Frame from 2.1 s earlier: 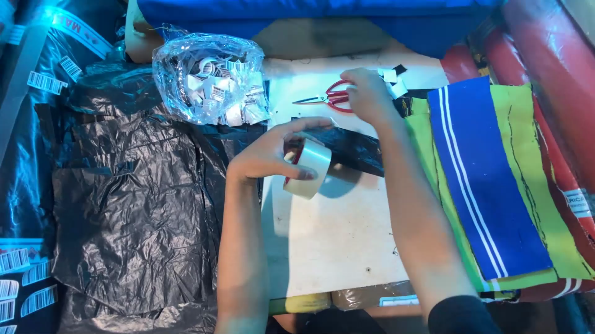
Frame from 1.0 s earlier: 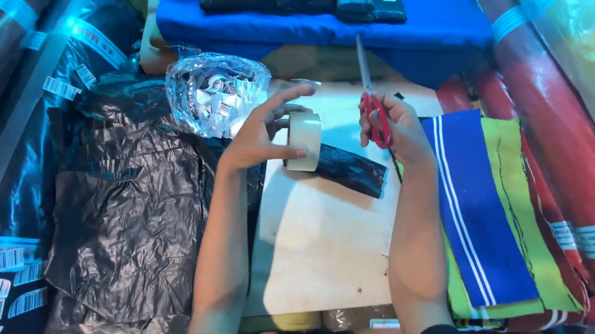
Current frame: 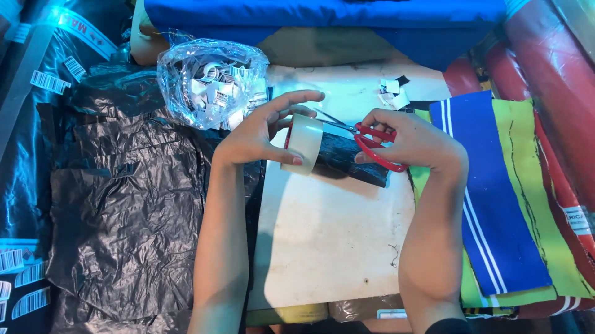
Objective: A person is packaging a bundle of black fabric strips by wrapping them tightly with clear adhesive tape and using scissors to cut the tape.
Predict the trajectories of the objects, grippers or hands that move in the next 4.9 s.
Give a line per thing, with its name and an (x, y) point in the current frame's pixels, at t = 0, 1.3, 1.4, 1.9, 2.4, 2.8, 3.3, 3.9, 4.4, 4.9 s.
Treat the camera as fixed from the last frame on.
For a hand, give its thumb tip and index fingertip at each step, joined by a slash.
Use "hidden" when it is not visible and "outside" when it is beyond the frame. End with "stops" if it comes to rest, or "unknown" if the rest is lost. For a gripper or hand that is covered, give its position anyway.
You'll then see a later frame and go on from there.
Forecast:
red-handled scissors: (364, 137) (353, 136) (353, 136) (384, 127) (390, 121) (395, 115) stops
roll of clear tape: (301, 144) (299, 149) (298, 149) (294, 146) (312, 135) (330, 126) (357, 73) (352, 74) stops
black plastic-wrapped bundle: (342, 156) (342, 156) (342, 156) (342, 156) (342, 156) (342, 156) (342, 156) (331, 156) (333, 152) (337, 138)
left hand: (304, 164)/(317, 91) (302, 166)/(319, 93) (301, 166)/(318, 93) (299, 165)/(306, 80) (314, 140)/(300, 64) (326, 122)/(297, 59) (298, 97)/(269, 55) (314, 123)/(294, 85) (317, 125)/(299, 69) (314, 99)/(274, 57)
right hand: (364, 167)/(360, 128) (355, 155)/(346, 129) (354, 154)/(346, 128) (387, 143)/(386, 125) (349, 128)/(350, 100) (328, 121)/(326, 108) (351, 104)/(354, 106) (317, 144)/(319, 138) (318, 134)/(317, 109) (323, 117)/(323, 102)

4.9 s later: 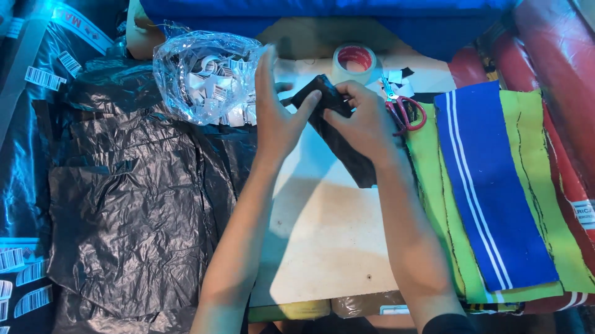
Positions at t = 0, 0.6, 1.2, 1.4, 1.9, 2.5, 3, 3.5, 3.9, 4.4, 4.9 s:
black plastic-wrapped bundle: (340, 132) (312, 133) (325, 140) (329, 144) (330, 147) stops
left hand: (316, 91)/(274, 47) (295, 90)/(255, 59) (306, 86)/(263, 58) (270, 78)/(253, 68) (257, 84)/(254, 78) (303, 107)/(306, 99) (313, 121)/(313, 90) (315, 123)/(315, 89) (315, 123)/(321, 91) (315, 124)/(324, 95) (314, 123)/(314, 90)
right hand: (325, 109)/(325, 94) (295, 141)/(295, 115) (308, 116)/(314, 90) (321, 112)/(331, 91) (320, 115)/(334, 97) (320, 118)/(321, 102) (330, 121)/(320, 115) (332, 120)/(320, 119) (340, 98)/(339, 78) (325, 94)/(325, 89) (358, 103)/(359, 101)

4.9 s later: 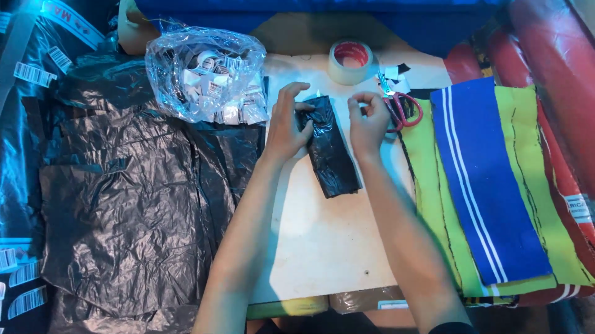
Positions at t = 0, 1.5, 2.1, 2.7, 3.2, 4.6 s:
black plastic-wrapped bundle: (328, 147) (338, 128) stops
right hand: (354, 100)/(355, 97) (359, 101)/(356, 106) (342, 94)/(341, 92) (338, 102)/(337, 97) (340, 100)/(340, 96) (332, 102)/(331, 100)

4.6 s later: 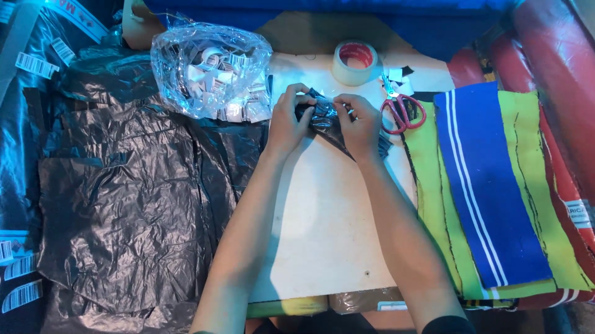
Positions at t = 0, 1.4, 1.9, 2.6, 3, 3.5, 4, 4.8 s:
left hand: (310, 109)/(309, 91) (308, 108)/(305, 92) (302, 101)/(303, 90) (300, 98)/(302, 90) (299, 98)/(302, 89) (300, 98)/(302, 89) (313, 100)/(309, 90) (317, 116)/(318, 110)
right hand: (336, 100)/(335, 98) (337, 115)/(340, 87) (347, 114)/(346, 86) (346, 129)/(329, 104) (344, 123)/(328, 104) (338, 131)/(330, 111) (338, 134)/(332, 113) (324, 127)/(321, 111)

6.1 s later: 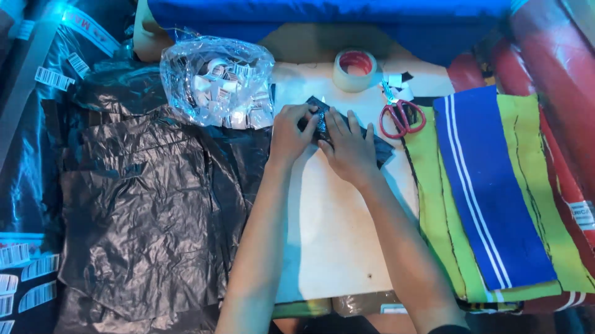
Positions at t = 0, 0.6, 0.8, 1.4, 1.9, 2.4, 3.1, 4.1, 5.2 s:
black plastic-wrapped bundle: (342, 133) (343, 132) (344, 132) (343, 130) (341, 132) (341, 148) (327, 121) (324, 155) (329, 151)
left hand: (317, 116)/(314, 121) (309, 119)/(314, 114) (309, 115)/(314, 108) (310, 116)/(315, 108) (312, 119)/(316, 109) (321, 140)/(312, 130) (315, 140)/(314, 129) (314, 129)/(305, 105) (318, 124)/(304, 98)
right hand: (319, 139)/(324, 115) (318, 139)/(326, 110) (319, 136)/(325, 112) (323, 137)/(328, 114) (341, 119)/(344, 110) (405, 99)/(400, 89) (341, 108)/(335, 103) (336, 126)/(334, 136) (338, 119)/(338, 124)

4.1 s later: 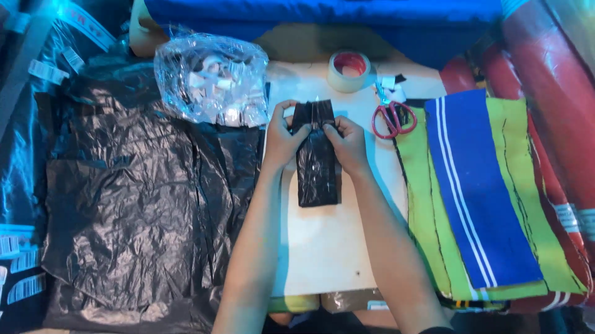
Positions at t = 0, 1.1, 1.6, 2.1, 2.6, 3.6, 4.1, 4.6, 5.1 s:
black plastic-wrapped bundle: (316, 153) (322, 148) (320, 144) (318, 133) (323, 120) (324, 124) (323, 146) (325, 157) (325, 163)
left hand: (307, 127)/(298, 103) (311, 122)/(297, 96) (311, 120)/(293, 91) (308, 119)/(285, 92) (320, 129)/(290, 88) (317, 120)/(297, 88) (313, 119)/(295, 90) (317, 117)/(304, 91) (321, 122)/(305, 90)
right hand: (329, 124)/(327, 134) (331, 117)/(330, 122) (331, 120)/(326, 124) (326, 130)/(326, 110) (329, 133)/(338, 101) (337, 116)/(331, 109) (331, 117)/(328, 122) (330, 123)/(326, 129) (328, 127)/(329, 134)

